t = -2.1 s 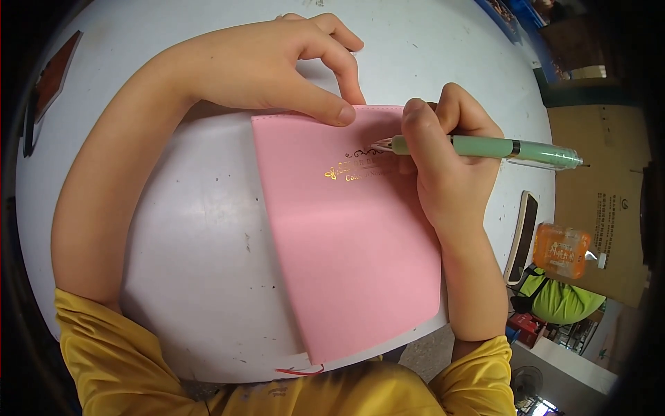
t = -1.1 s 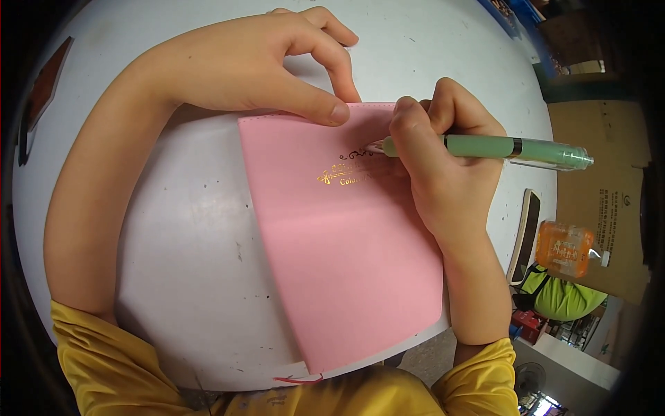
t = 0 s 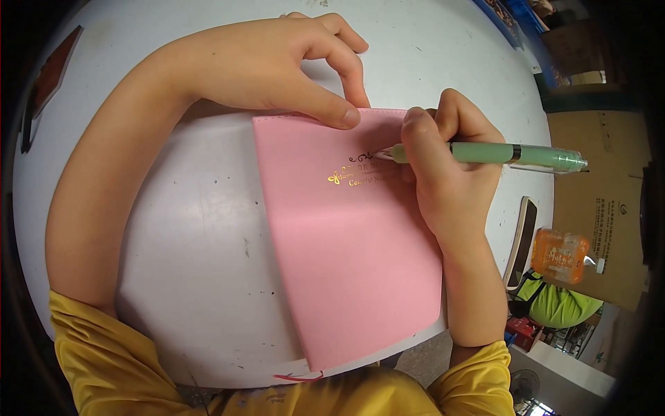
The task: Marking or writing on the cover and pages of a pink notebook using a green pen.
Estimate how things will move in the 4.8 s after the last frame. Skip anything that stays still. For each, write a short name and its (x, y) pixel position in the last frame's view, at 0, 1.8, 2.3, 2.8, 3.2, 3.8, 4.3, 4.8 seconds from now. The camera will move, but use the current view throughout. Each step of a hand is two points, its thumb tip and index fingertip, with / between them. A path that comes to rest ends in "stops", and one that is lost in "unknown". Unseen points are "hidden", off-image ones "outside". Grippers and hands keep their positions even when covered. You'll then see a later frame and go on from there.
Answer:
green pen: hidden (476, 152) (595, 210) (439, 115) (472, 122) (476, 119) (467, 122) (478, 119)

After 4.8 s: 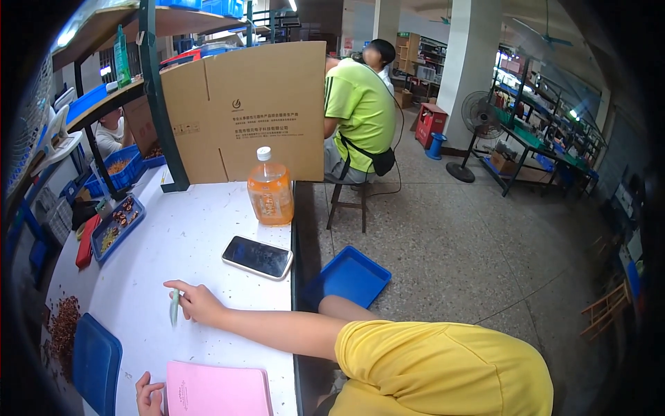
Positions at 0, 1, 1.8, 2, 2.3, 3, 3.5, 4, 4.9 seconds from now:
green pen: (175, 307) (195, 276) (179, 328) (164, 372) (174, 376) stops
left hand: (157, 390)/(161, 384) (163, 395)/(166, 392) (171, 390)/(170, 383) stops
right hand: (176, 295)/(165, 285) (176, 292)/(175, 292) (166, 336)/(167, 345) (160, 388)/(171, 390) (171, 393)/(183, 391) (173, 389)/(181, 382) stops

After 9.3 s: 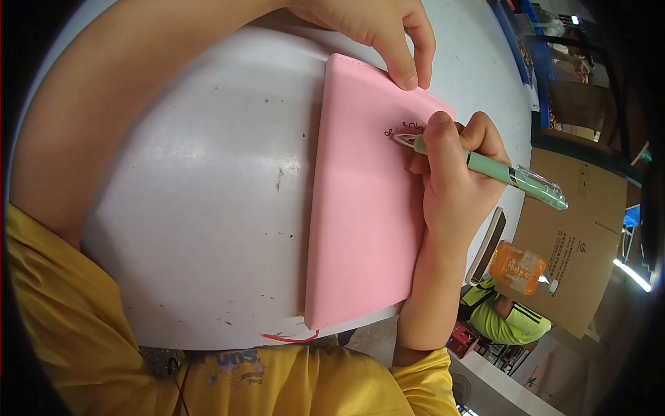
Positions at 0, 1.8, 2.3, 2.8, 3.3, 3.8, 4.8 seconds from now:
green pen: (484, 165) (484, 164) (485, 163) (484, 162) (487, 163) (488, 161) (495, 156)
right hand: (434, 120)/(459, 159) (434, 122)/(461, 160) (436, 121)/(462, 159) (435, 118)/(461, 159) (441, 119)/(465, 160) (439, 114)/(464, 156) (450, 110)/(472, 150)

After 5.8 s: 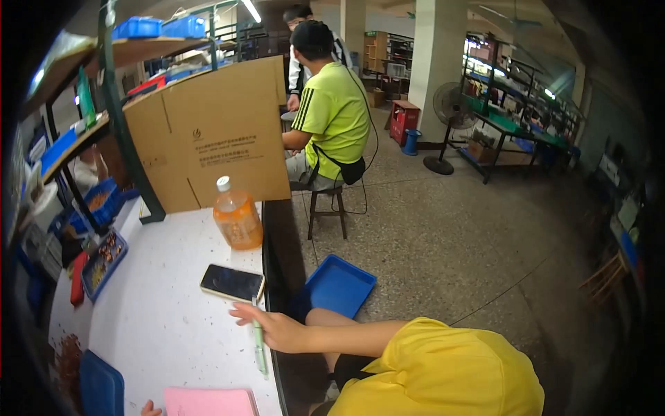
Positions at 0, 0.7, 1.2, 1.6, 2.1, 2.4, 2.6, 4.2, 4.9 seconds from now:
green pen: (258, 336) (291, 338) (352, 290) (319, 278) (326, 288) (317, 283) stops
left hand: (156, 412)/(155, 404) (207, 402)/(195, 383) (356, 311)/(351, 286) (323, 293)/(321, 280) (330, 286)/(325, 288) (323, 282)/(317, 284) (323, 281)/(317, 284) (321, 277)/(314, 282) (320, 276)/(313, 279)
right hand: (260, 329)/(238, 304) (293, 342)/(272, 298) (344, 287)/(342, 260) (335, 317)/(337, 300) (314, 332)/(321, 313) stops

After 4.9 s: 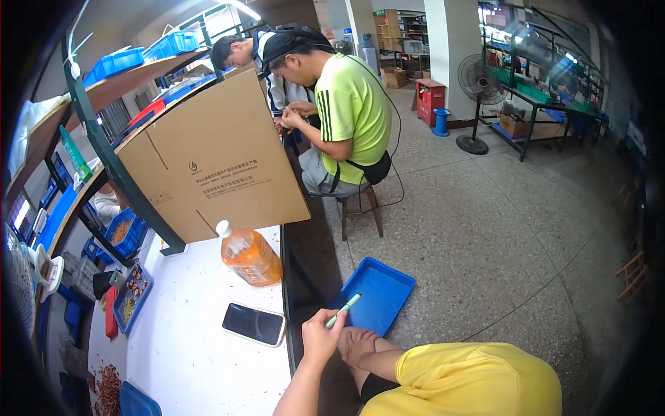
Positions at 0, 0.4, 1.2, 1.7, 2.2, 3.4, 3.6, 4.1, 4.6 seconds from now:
green pen: (339, 315) (337, 314) (337, 315) (342, 318) (344, 320) (343, 320) (351, 323) (347, 319) (354, 328)
left hand: (342, 313)/(336, 314) (342, 312)/(336, 312) (341, 313)/(334, 318) (345, 317)/(338, 320) (350, 318)/(341, 320) (344, 321)/(338, 326) (352, 322)/(345, 327) (351, 325)/(343, 325) (360, 319)/(347, 332)

